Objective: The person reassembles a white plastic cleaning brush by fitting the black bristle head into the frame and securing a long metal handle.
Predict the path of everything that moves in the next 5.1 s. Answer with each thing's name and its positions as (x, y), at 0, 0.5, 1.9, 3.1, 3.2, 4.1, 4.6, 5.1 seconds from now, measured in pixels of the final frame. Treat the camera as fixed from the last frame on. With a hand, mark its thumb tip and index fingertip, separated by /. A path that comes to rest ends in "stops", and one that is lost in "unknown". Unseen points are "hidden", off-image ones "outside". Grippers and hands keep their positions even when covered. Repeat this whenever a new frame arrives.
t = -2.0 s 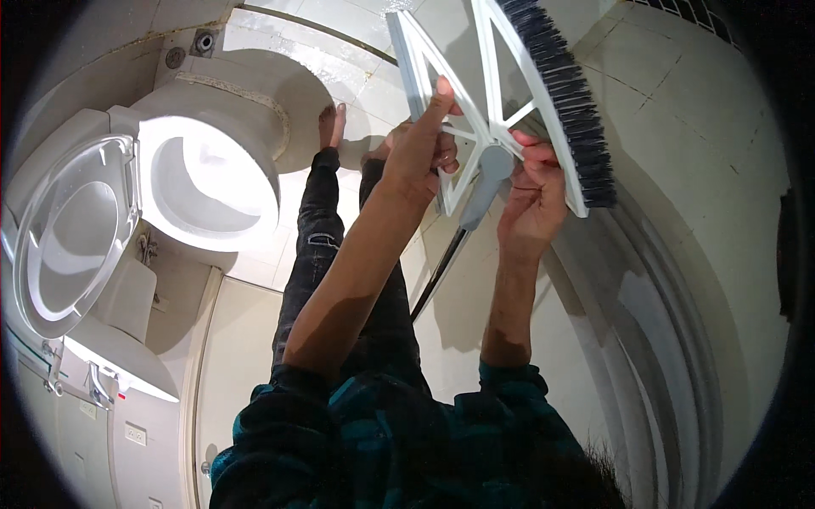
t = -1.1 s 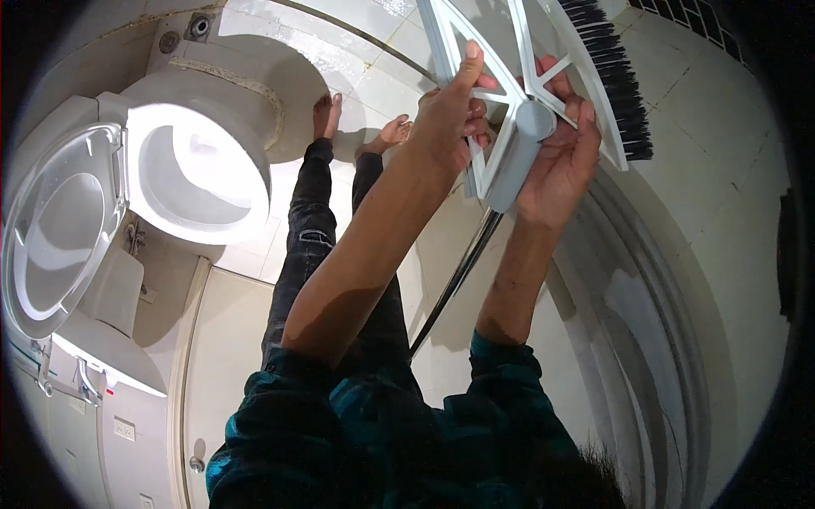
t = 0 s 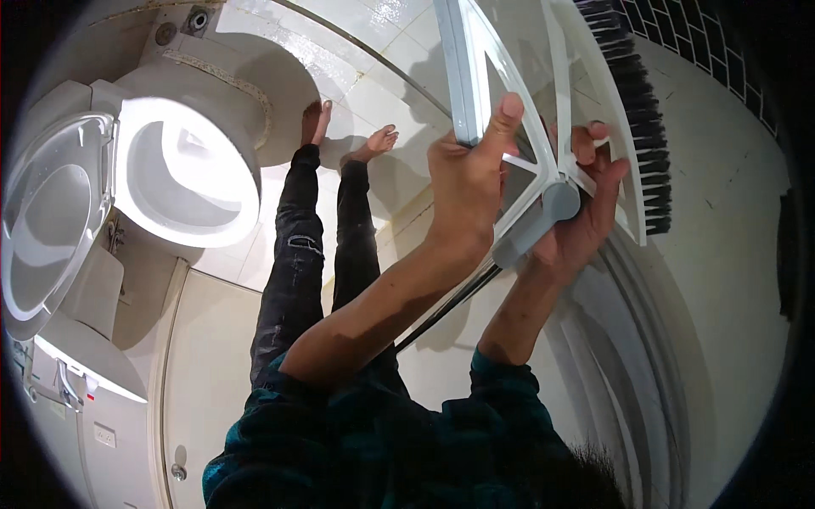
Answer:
white brush head with black bristles: (609, 102) (611, 118) (617, 152) (549, 147) (544, 145) (546, 165) (514, 130) (506, 129)
white squeegee with long metal handle: (508, 253) (491, 262) (482, 263) (475, 253) (472, 249) (461, 256) (446, 235) (443, 244)
left hand: (510, 100)/(505, 150) (503, 106)/(490, 153) (483, 142)/(478, 185) (479, 152)/(460, 157) (485, 169)/(443, 143) (515, 215)/(515, 172) (510, 143)/(485, 152) (494, 150)/(468, 146)
right hand: (624, 177)/(595, 127) (627, 221)/(594, 168) (592, 211)/(590, 163) (532, 188)/(520, 159) (526, 181)/(514, 154) (464, 254)/(451, 236) (438, 248)/(422, 257) (437, 258)/(416, 269)

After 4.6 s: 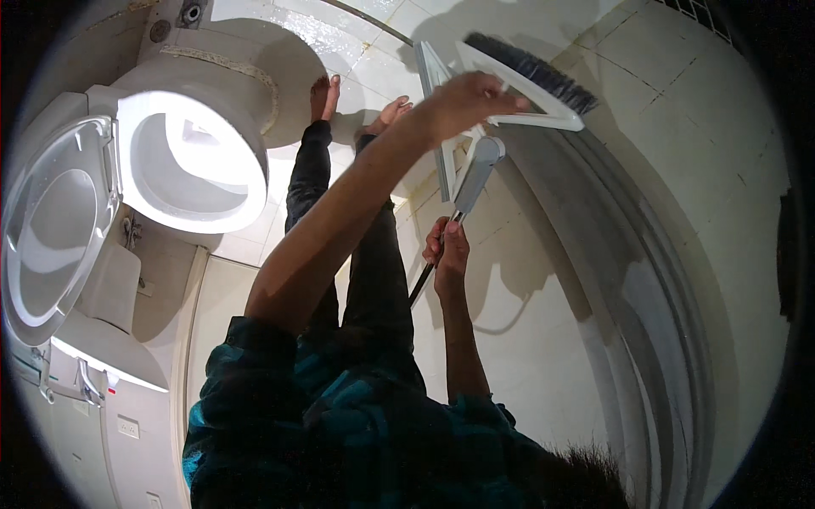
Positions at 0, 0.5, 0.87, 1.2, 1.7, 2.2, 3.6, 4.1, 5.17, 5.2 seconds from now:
white brush head with black bristles: (528, 87) (519, 84) (529, 99) (532, 95) (548, 88) (579, 53) (366, 100) (362, 94) (412, 58) (413, 58)
white squeegee with long metal handle: (462, 207) (459, 216) (468, 233) (471, 232) (474, 231) (494, 228) (379, 154) (376, 150) (410, 148) (411, 149)
left hand: (525, 99)/(498, 114) (507, 109)/(478, 105) (529, 136)/(500, 137) (525, 129)/(502, 130) (540, 123)/(512, 123) (543, 84)/(521, 88) (352, 125)/(367, 116) (353, 109)/(363, 102) (397, 89)/(407, 65) (396, 90)/(408, 65)
right hand: (454, 222)/(437, 231) (452, 233)/(431, 245) (461, 252)/(437, 257) (465, 251)/(440, 256) (471, 251)/(442, 259) (489, 245)/(456, 269) (385, 154)/(375, 176) (384, 146)/(386, 153) (430, 101)/(421, 81) (432, 104)/(422, 83)

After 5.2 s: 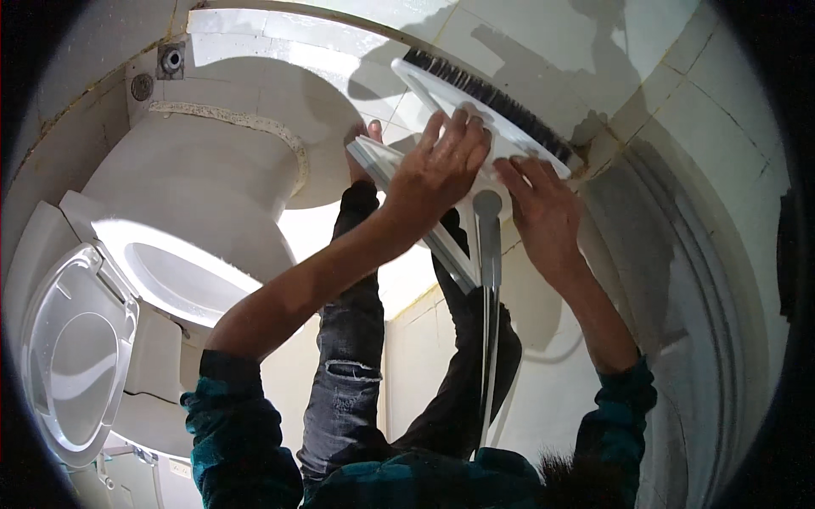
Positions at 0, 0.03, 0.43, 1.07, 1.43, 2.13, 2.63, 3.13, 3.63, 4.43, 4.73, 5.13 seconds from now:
white brush head with black bristles: (486, 116) (489, 117) (510, 131) (515, 153) (524, 172) (529, 187) (541, 198) (526, 194) (495, 185) (531, 212) (551, 199) (539, 203)
white squeegee with long metal handle: (490, 276) (491, 279) (505, 317) (512, 337) (515, 342) (514, 334) (505, 365) (506, 355) (488, 335) (507, 372) (507, 379) (505, 379)
left hand: (466, 167)/(481, 130) (465, 169)/(482, 132) (480, 185)/(502, 152) (496, 205)/(510, 170) (498, 226)/(505, 208) (499, 225)/(505, 209) (481, 260)/(503, 240) (487, 248)/(500, 228) (468, 241)/(485, 219) (491, 269)/(505, 249) (506, 263)/(509, 251) (499, 269)/(508, 255)
right hand: (517, 190)/(505, 162) (521, 197)/(508, 167) (530, 226)/(524, 196) (547, 256)/(532, 219) (556, 261)/(541, 230) (522, 293)/(540, 235) (525, 336)/(553, 279) (516, 320)/(540, 261) (474, 345)/(504, 247) (550, 318)/(534, 278) (552, 322)/(544, 287) (549, 320)/(536, 284)

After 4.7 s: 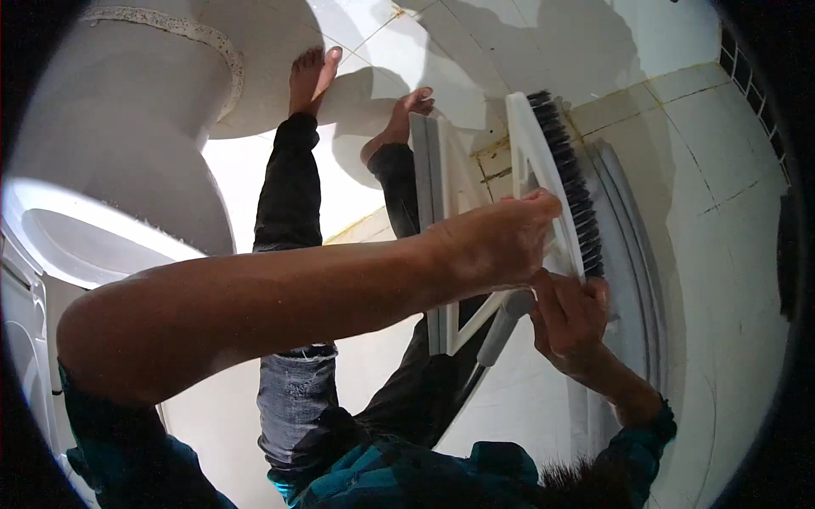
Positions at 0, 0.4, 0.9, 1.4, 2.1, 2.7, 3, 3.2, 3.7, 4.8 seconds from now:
white brush head with black bristles: (551, 188) (536, 188) (536, 206) (517, 204) (532, 236) (431, 344) (452, 343) (453, 322) (345, 364) (193, 350)
white squeegee with long metal handle: (488, 356) (482, 355) (481, 355) (467, 347) (440, 331) (454, 224) (507, 201) (508, 190) (460, 203) (352, 260)
left hand: (488, 237)/(497, 228) (481, 244)/(496, 232) (476, 246)/(499, 237) (476, 251)/(492, 244) (465, 236)/(513, 213) (450, 182)/(499, 103) (452, 323)/(457, 292) (479, 341)/(493, 308) (386, 384)/(380, 344) (206, 354)/(207, 351)
right hand: (529, 303)/(533, 272) (523, 300)/(522, 266) (525, 302)/(524, 268) (502, 292)/(504, 261) (534, 321)/(540, 283) (445, 391)/(454, 349) (492, 400)/(495, 372) (495, 388)/(509, 347) (422, 408)/(462, 384) (373, 369)/(362, 351)

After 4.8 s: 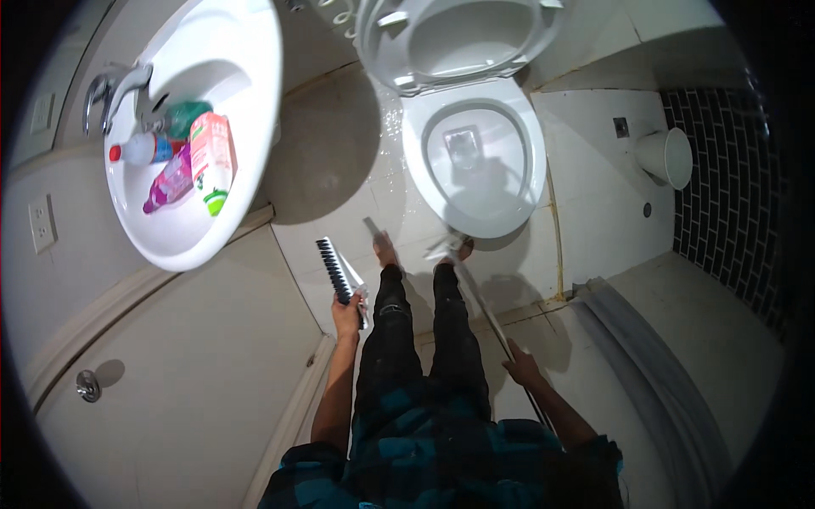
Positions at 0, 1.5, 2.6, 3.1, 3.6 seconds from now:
white brush head with black bristles: (344, 280) (281, 329) (488, 317) (590, 274) (626, 299)
white squeegee with long metal handle: (484, 309) (253, 190) (286, 231) (286, 231) hidden
left hand: (359, 290)/(354, 293) (292, 329)/(294, 330) (472, 335)/(467, 333) (558, 288)/(559, 290) (728, 163)/(727, 160)
right hand: (504, 361)/(509, 336) (112, 193)/(113, 189) (493, 333)/(500, 309) (584, 297)/(582, 285) (624, 312)/(621, 308)

